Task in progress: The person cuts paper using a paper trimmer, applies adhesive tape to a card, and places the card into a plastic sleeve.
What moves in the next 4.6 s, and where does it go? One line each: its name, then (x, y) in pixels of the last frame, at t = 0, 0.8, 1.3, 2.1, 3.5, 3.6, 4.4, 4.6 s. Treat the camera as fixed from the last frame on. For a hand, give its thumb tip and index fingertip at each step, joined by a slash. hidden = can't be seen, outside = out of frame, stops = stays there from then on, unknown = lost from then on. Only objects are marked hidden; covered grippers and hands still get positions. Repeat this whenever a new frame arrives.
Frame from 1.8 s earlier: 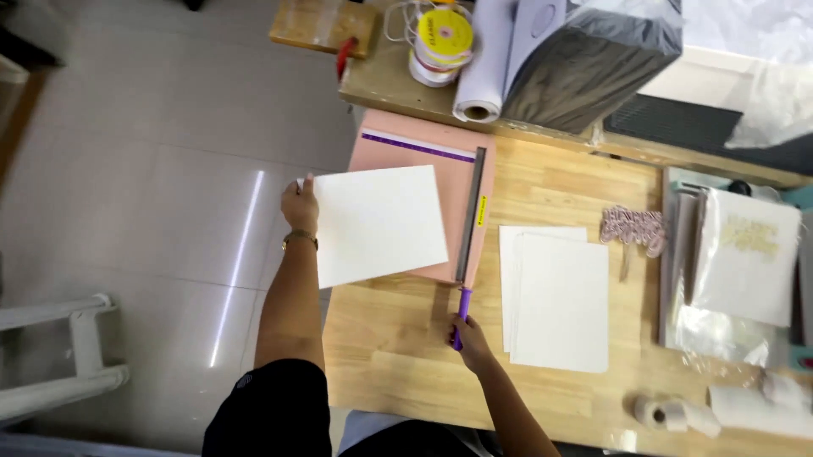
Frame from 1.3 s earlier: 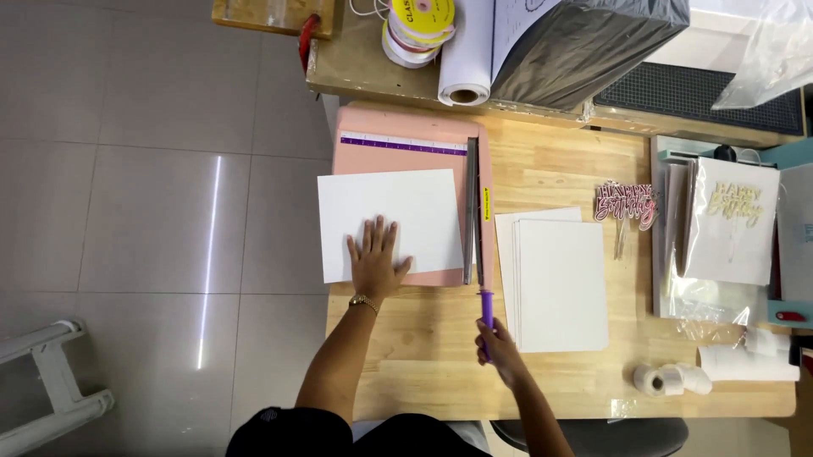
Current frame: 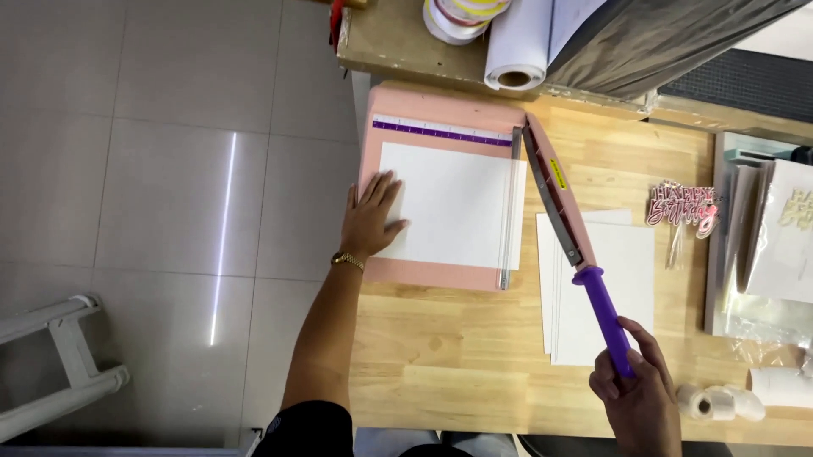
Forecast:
white card sheet: (448, 207) (450, 203) (448, 203) (447, 204) (441, 202) (441, 203) (370, 251) (349, 266)
pink trimmer blade arm with purple handle: (575, 244) (573, 241) (575, 240) (578, 235) (519, 237) (519, 237) (521, 250) (521, 250)
right hand: (630, 351)/(617, 322) (630, 355)/(620, 323) (624, 356)/(617, 323) (599, 329)/(605, 301) (498, 318)/(504, 320) (497, 316)/(503, 319) (511, 386)/(512, 377) (541, 407)/(539, 399)

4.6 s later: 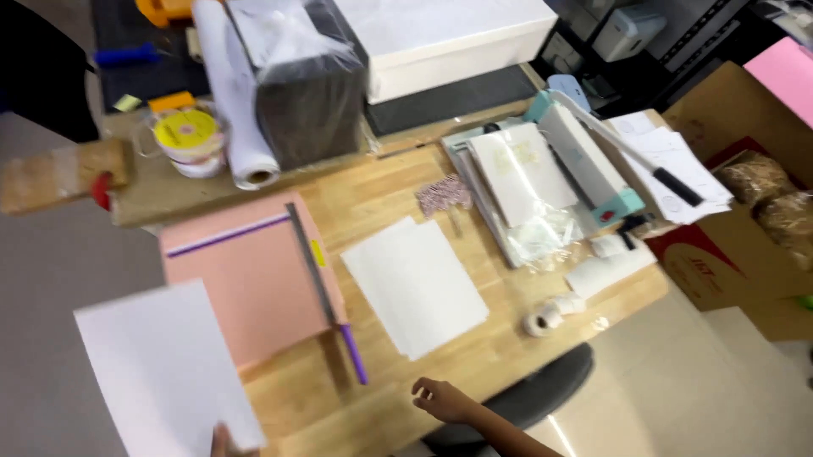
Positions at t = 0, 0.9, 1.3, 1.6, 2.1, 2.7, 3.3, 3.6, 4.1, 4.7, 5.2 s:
white card sheet: (165, 381) (428, 324) (436, 325) stops
red Happy Birthday cake topper: (446, 196) (446, 196) (446, 196) (446, 196) (443, 205) (444, 204) (446, 194) (456, 246) (435, 312) (432, 309) (428, 305)
left hand: (233, 420)/(230, 405) (470, 349)/(485, 353) (419, 386)/(407, 369) (424, 363)/(417, 336) (419, 364)/(418, 340) (421, 363)/(417, 336) (420, 362)/(415, 337) (420, 361)/(416, 335) (415, 361)/(415, 335) (418, 357)/(415, 336) (420, 357)/(408, 332)
right hand: (417, 407)/(418, 402) (575, 378)/(568, 380) (469, 253)/(469, 250) (451, 228)/(453, 226) (458, 229)/(460, 226) (464, 231)/(467, 233) (463, 215)/(473, 225) (472, 279)/(471, 282) (455, 345)/(458, 347) (449, 346)/(452, 347) (449, 347)/(451, 347)

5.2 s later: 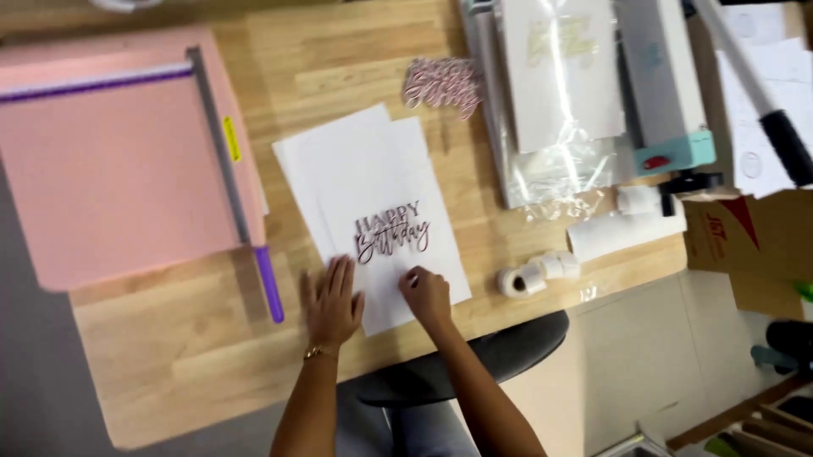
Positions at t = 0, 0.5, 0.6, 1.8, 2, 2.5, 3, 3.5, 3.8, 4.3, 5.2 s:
roll of adhesive tape with loose backing strip: (517, 282) (517, 282) (517, 282) (517, 282) (517, 282) (517, 282) (517, 282) (528, 287) (520, 286) (537, 282) (546, 275)
left hand: (364, 296)/(356, 265) (363, 299)/(359, 267) (363, 300)/(360, 267) (366, 296)/(364, 266) (368, 298)/(365, 266) (374, 345)/(373, 312) (405, 301)/(403, 271) (570, 277)/(561, 262) (562, 279)/(560, 272) (558, 272)/(538, 263) (566, 273)/(554, 260)
right hand: (406, 285)/(409, 285) (410, 282)/(415, 280) (409, 281)/(414, 279) (448, 325)/(455, 329) (460, 345)/(464, 349) (483, 372)/(480, 370) (578, 264)/(588, 262) (585, 283)/(583, 271) (582, 263)/(581, 253) (572, 281)/(561, 261) (583, 268)/(574, 243)

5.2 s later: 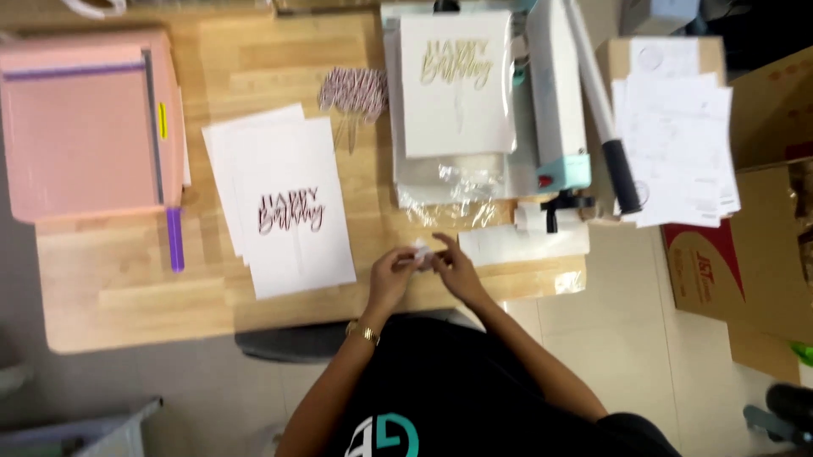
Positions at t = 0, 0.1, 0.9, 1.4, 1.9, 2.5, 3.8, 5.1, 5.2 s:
roll of adhesive tape with loose backing strip: (413, 260) (411, 263) (402, 273) (402, 274) (402, 273) (408, 277) (396, 271) stops
small piece of adhesive tape: hidden hidden (423, 265) (423, 267) (427, 263) (424, 262) (344, 278) (276, 295) (275, 283)
left hand: (421, 259)/(416, 246) (423, 268)/(417, 248) (424, 268)/(425, 260) (425, 267)/(422, 267) (427, 263)/(425, 266) (421, 264)/(426, 258) (345, 287)/(349, 269) (267, 291)/(267, 292) (269, 286)/(269, 287)
right hand: (434, 256)/(434, 233) (435, 255)/(435, 234) (428, 269)/(426, 260) (430, 270)/(427, 266) (429, 266)/(427, 265) (423, 263)/(425, 264) (378, 269)/(379, 268) (280, 299)/(283, 281) (282, 289)/(286, 282)

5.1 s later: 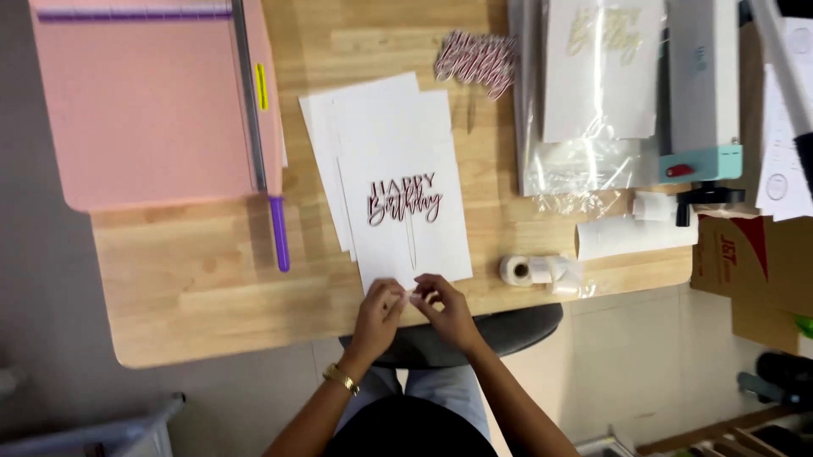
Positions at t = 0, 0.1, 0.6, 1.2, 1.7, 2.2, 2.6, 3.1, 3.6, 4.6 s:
small piece of adhesive tape: (410, 294) (406, 281) (434, 239) (432, 240) (417, 235) (410, 235) (407, 234) (409, 234) (408, 232) (417, 237)
left hand: (405, 291)/(403, 292) (405, 285)/(404, 286) (416, 252)/(414, 205) (415, 250)/(410, 206) (414, 252)/(410, 205) (413, 252)/(408, 207) (412, 251)/(409, 206) (412, 253)/(409, 207) (412, 255)/(410, 208) (418, 252)/(412, 205)
right hand: (411, 298)/(413, 278) (411, 287)/(414, 279) (437, 244)/(439, 243) (436, 244)/(436, 242) (418, 239)/(420, 237) (413, 238)/(414, 238) (409, 234)/(412, 234) (409, 236)/(415, 235) (409, 235)/(414, 234) (421, 237)/(429, 240)

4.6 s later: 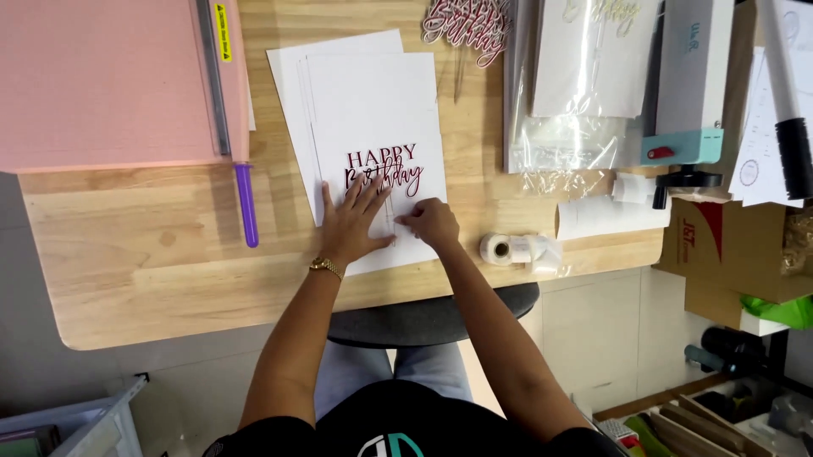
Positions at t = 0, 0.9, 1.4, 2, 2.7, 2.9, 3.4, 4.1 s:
clear plastic sleeve: hidden (559, 147) (558, 141) (563, 137) (665, 229) (663, 234) (414, 266) (386, 329)
left hand: (397, 236)/(391, 187) (540, 211)/(560, 173) (549, 181)/(525, 140) (537, 182)/(526, 139) (598, 204)/(608, 194) (539, 230)/(544, 216) (359, 332)/(348, 297) (358, 346)/(357, 351)
right hand: (400, 220)/(409, 223) (545, 191)/(555, 175) (562, 162)/(566, 135) (602, 167)/(600, 162) outside outside (495, 185)/(518, 165) (430, 251)/(416, 247)

